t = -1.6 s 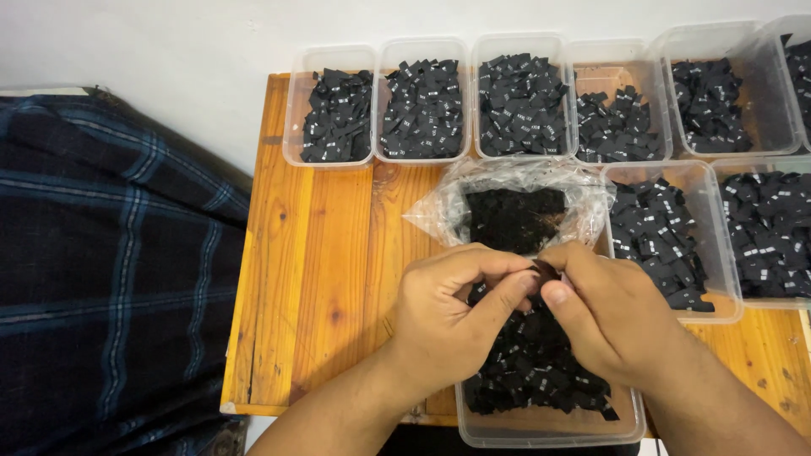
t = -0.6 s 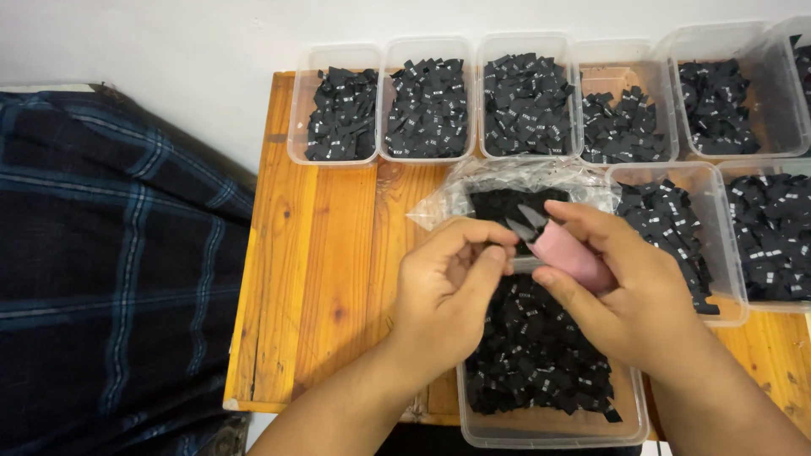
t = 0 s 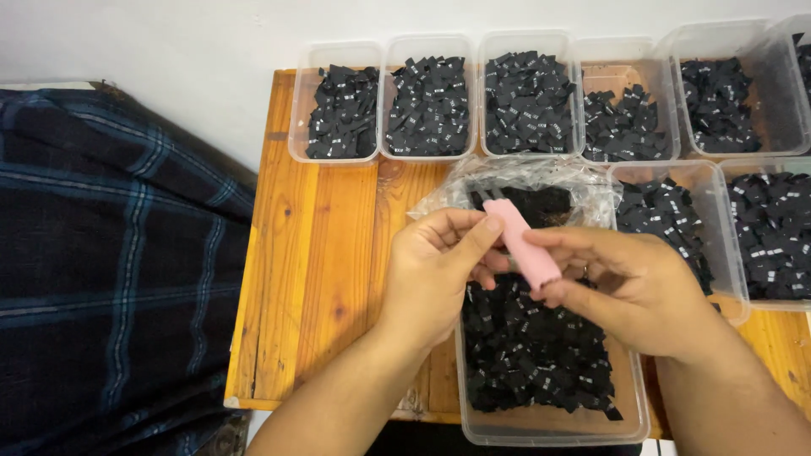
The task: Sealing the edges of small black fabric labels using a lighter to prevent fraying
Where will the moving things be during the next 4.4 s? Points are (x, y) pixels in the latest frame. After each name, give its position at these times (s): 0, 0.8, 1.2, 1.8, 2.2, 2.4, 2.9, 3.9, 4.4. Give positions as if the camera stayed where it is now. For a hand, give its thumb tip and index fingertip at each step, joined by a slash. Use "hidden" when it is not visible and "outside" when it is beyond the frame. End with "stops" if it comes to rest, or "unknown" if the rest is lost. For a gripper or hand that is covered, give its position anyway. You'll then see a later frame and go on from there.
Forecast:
thread snips with pink sleeve: (518, 238) (519, 232) (522, 235) (486, 242) (483, 245) (488, 247) (492, 254) (534, 258) (540, 260)
left hand: (495, 223)/(496, 226) (508, 238)/(504, 225) (507, 241)/(507, 230) (448, 203)/(473, 207) (443, 201)/(466, 203) (449, 208)/(476, 212) (503, 247)/(498, 221) (515, 247)/(526, 232) (505, 243)/(515, 257)
right hand: (551, 291)/(530, 240) (531, 290)/(530, 258) (534, 292)/(530, 273) (545, 293)/(548, 283) (541, 313)/(560, 312) (544, 296)/(542, 282) (536, 302)/(540, 289) (526, 288)/(530, 223) (523, 283)/(529, 228)

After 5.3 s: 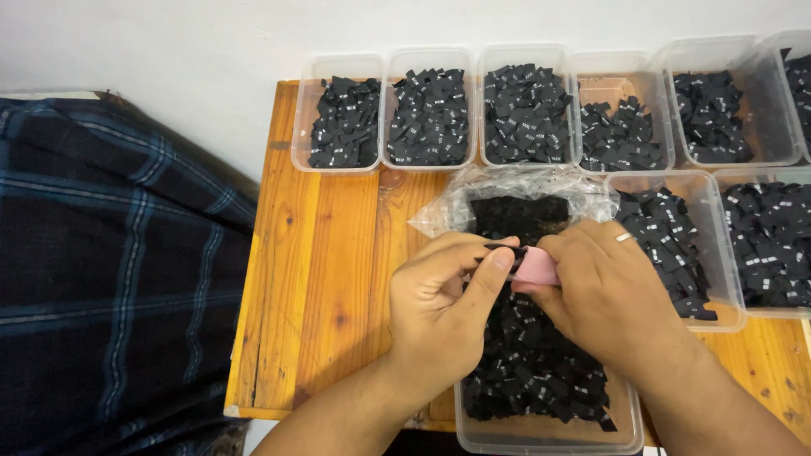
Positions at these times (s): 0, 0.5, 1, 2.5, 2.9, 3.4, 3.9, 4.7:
thread snips with pink sleeve: (536, 266) (536, 266) (541, 268) (528, 260) (582, 252) (589, 240) (566, 266) (557, 263)
left hand: (504, 253)/(517, 266) (509, 256)/(524, 268) (515, 255)/(528, 255) (538, 272)/(515, 261) (509, 253)/(522, 223) (508, 253)/(511, 235) (511, 252)/(516, 242) (510, 246)/(514, 235)
right hand: (516, 282)/(542, 254) (512, 274)/(543, 257) (519, 289)/(534, 247) (518, 296)/(529, 243) (568, 266)/(559, 213) (596, 240)/(556, 240) (557, 277)/(542, 258) (546, 275)/(538, 241)

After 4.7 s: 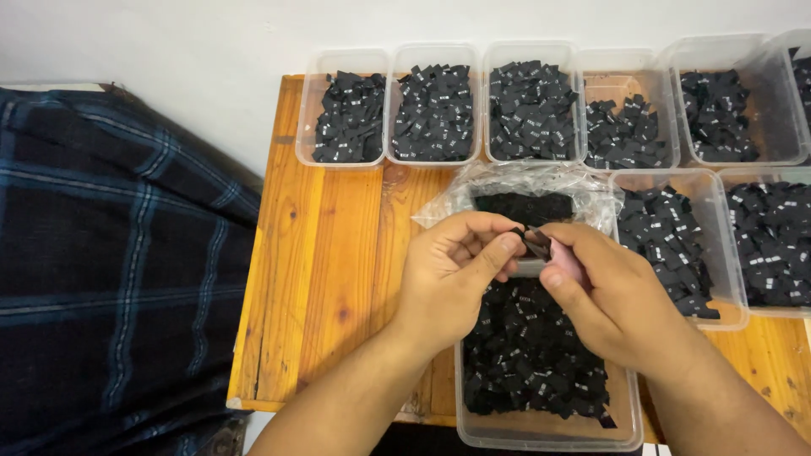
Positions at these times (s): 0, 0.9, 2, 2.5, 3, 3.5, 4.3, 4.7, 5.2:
small black fabric label: (518, 234) (520, 237) (521, 242) (526, 243) (528, 247) stops
left hand: (515, 242)/(519, 231) (516, 243)/(519, 237) (521, 250)/(521, 241) (520, 252)/(525, 243) (524, 256)/(529, 246) (527, 260)/(530, 250) (529, 260)/(529, 253) stops
right hand: (550, 272)/(542, 238) (542, 283)/(554, 245) (546, 281)/(558, 243) (557, 276)/(538, 254) (552, 273)/(538, 262) (552, 275)/(540, 264) (549, 274)/(542, 270) stops

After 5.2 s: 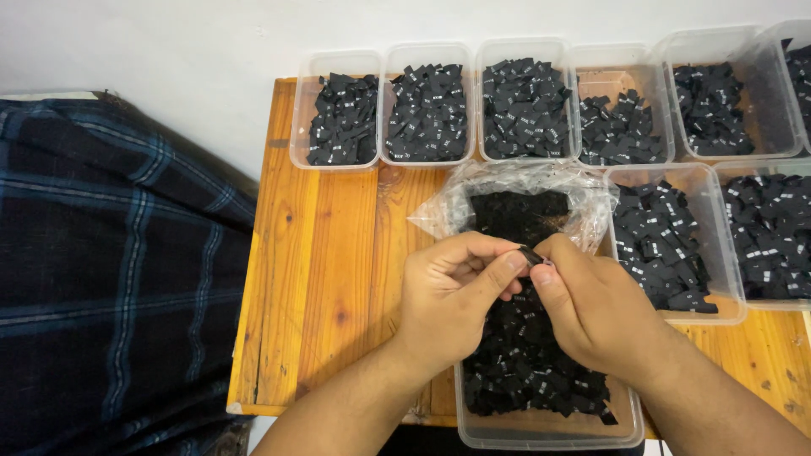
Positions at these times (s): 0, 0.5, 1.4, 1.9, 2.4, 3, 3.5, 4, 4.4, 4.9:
left hand: (520, 260)/(522, 256) (522, 262)/(521, 258) (519, 259)/(518, 255) (515, 251)/(519, 249) (516, 246)/(517, 237) (516, 246)/(515, 240) (516, 246)/(515, 241) (515, 248)/(516, 244) stops
right hand: (540, 270)/(537, 274) (542, 271)/(536, 270) (537, 268)/(541, 275) (536, 261)/(530, 270) (553, 254)/(534, 265) (540, 260)/(531, 265) (540, 261)/(530, 264) (544, 259)/(533, 264) (542, 263)/(531, 265) (540, 265)/(531, 264)

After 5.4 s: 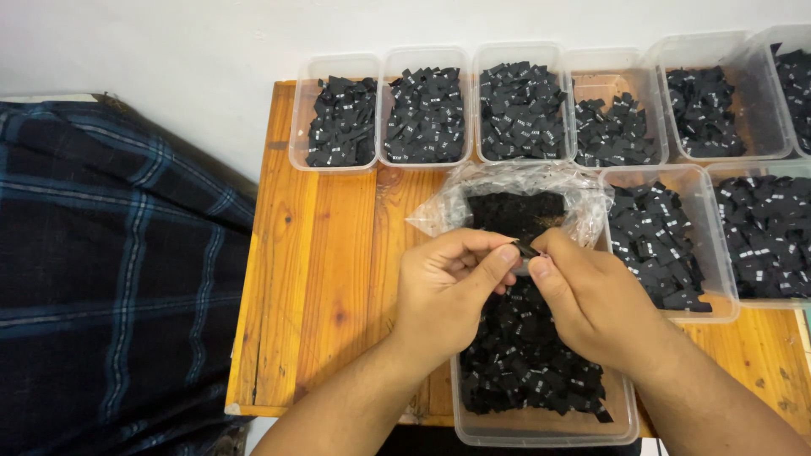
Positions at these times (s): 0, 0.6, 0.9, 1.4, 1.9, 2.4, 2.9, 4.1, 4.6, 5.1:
thread snips with pink sleeve: (537, 253) (547, 245) (553, 253) (547, 254) (570, 255) (598, 262) (595, 264) (597, 257) (601, 251) (654, 229)
small black fabric label: (516, 244) (519, 241) (485, 220) (481, 222) (494, 232) (509, 245) (533, 263) (532, 261) (533, 254) hidden
left hand: (511, 249)/(514, 242) (509, 239)/(511, 229) (483, 226)/(484, 210) (481, 222)/(480, 209) (487, 234)/(481, 223) (507, 256)/(497, 249) (527, 270)/(519, 262) (524, 264)/(525, 245) (523, 261)/(522, 248) (489, 125)/(496, 116)
right hand: (539, 263)/(530, 265) (551, 252)/(538, 257) (531, 254)/(555, 227) (524, 255)/(528, 217) (539, 260)/(545, 206) (548, 260)/(549, 245) (548, 266)/(546, 266) (549, 259)/(549, 265) (553, 250)/(555, 259) (606, 220)/(600, 206)

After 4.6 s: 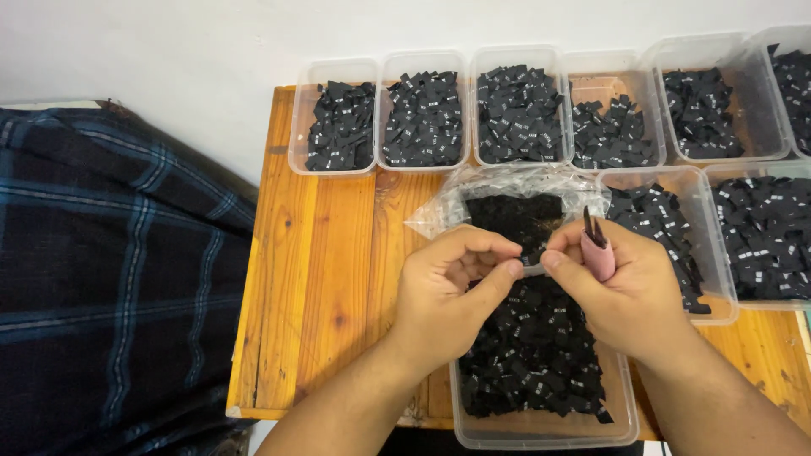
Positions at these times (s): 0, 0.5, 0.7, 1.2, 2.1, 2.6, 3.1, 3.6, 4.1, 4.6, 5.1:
thread snips with pink sleeve: (597, 253) (648, 232) (657, 231) (649, 228) (636, 239) (588, 273) (593, 266) (591, 264) (586, 265) (590, 267) (552, 264)
small black fabric label: hidden hidden hidden hidden hidden (533, 271) (527, 283) (527, 272) (525, 271) (527, 271) (509, 247)
left hand: (518, 264)/(517, 251) (485, 129)/(492, 120) (488, 130)/(502, 119) (522, 187)/(533, 182) (480, 291)/(487, 290) (521, 268)/(528, 264) (527, 285)/(546, 273) (521, 275)/(520, 269) (521, 279)/(517, 236) (522, 275)/(530, 263) (502, 254)/(507, 243)
right hand: (549, 252)/(552, 262) (601, 222)/(595, 209) (607, 221)/(602, 209) (598, 217)/(596, 207) (586, 231)/(581, 215) (526, 287)/(534, 264) (539, 277)/(537, 276) (536, 273)/(538, 268) (532, 279)/(534, 275) (535, 275)/(538, 278) (548, 276)/(530, 265)

